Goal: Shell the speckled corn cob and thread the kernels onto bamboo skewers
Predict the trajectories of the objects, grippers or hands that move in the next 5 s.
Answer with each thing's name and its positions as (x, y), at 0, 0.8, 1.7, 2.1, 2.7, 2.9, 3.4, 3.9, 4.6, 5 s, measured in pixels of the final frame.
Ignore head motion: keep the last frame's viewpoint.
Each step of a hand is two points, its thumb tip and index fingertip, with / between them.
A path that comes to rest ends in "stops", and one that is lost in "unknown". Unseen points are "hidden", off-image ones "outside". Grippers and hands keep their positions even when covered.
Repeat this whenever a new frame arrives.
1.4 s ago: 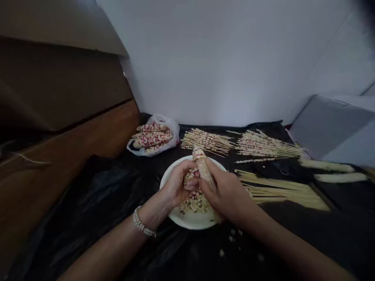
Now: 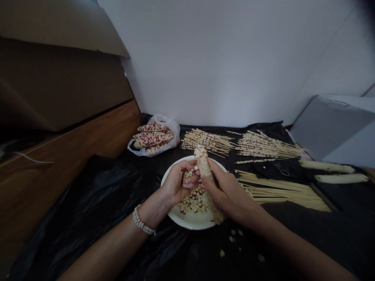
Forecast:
left hand: (195, 170)/(199, 166) (196, 163)/(195, 168) (196, 165)/(195, 169) (197, 171)/(198, 168) (197, 164)/(196, 167) (196, 165)/(194, 168) (197, 171)/(192, 174) (197, 165)/(196, 171) (193, 166)/(191, 168) (195, 170)/(193, 171)
right hand: (205, 176)/(200, 159) (204, 180)/(198, 159) (204, 179)/(198, 158) (206, 177)/(196, 161) (204, 185)/(201, 159) (204, 186)/(199, 160) (204, 184)/(199, 158) (205, 185)/(204, 160) (201, 185)/(202, 157) (202, 183)/(201, 156)

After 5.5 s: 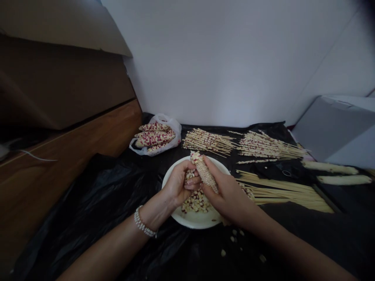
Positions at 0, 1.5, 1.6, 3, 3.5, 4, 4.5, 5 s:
left hand: (197, 169)/(194, 171) (198, 162)/(199, 167) (198, 163)/(198, 169) (197, 161)/(197, 168) (198, 163)/(199, 169) (196, 166)/(197, 166) (199, 162)/(198, 168) (199, 169)/(197, 170)

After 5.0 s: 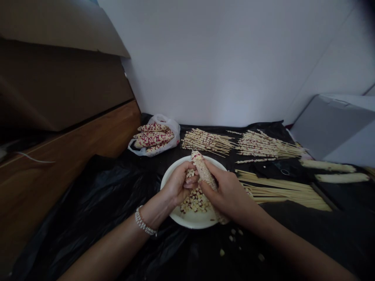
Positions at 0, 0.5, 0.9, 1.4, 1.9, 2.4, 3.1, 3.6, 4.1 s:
left hand: (198, 168)/(196, 170) (195, 161)/(196, 165) (194, 165)/(193, 167) (193, 165)/(192, 170) (199, 164)/(197, 170) (195, 169)/(192, 172) (196, 158)/(198, 163) (200, 160)/(198, 166) (194, 165)/(192, 168)

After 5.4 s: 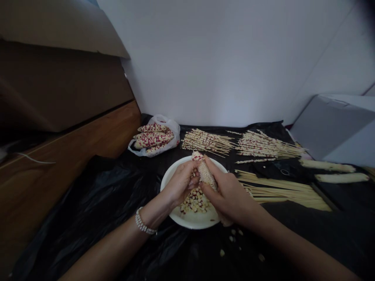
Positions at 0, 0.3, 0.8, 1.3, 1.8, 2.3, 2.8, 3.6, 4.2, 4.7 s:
left hand: (201, 163)/(198, 171) (197, 169)/(195, 175) (197, 164)/(196, 169) (199, 167)/(196, 171) (201, 161)/(200, 171) (199, 164)/(195, 170) (200, 171)/(195, 173) (196, 161)/(197, 165) (194, 166)/(192, 169) (195, 170)/(195, 169)

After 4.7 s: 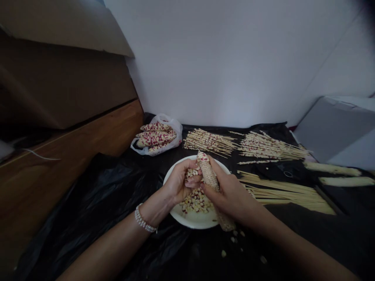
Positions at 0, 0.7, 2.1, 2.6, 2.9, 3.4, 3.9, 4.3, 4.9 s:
left hand: (199, 169)/(199, 168) (200, 173)/(195, 173) (202, 164)/(201, 169) (201, 163)/(201, 168) (201, 173)/(197, 174) (206, 164)/(205, 170) (199, 170)/(198, 174) (199, 164)/(201, 168) (199, 169)/(199, 170)

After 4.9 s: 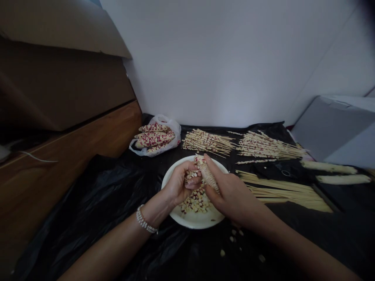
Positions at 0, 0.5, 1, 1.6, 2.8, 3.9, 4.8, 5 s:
left hand: (197, 169)/(196, 170) (197, 171)/(192, 171) (202, 173)/(209, 167) (202, 173)/(200, 174) (199, 167)/(199, 176) (197, 164)/(198, 174) (201, 168)/(200, 176) (201, 177)/(198, 178)

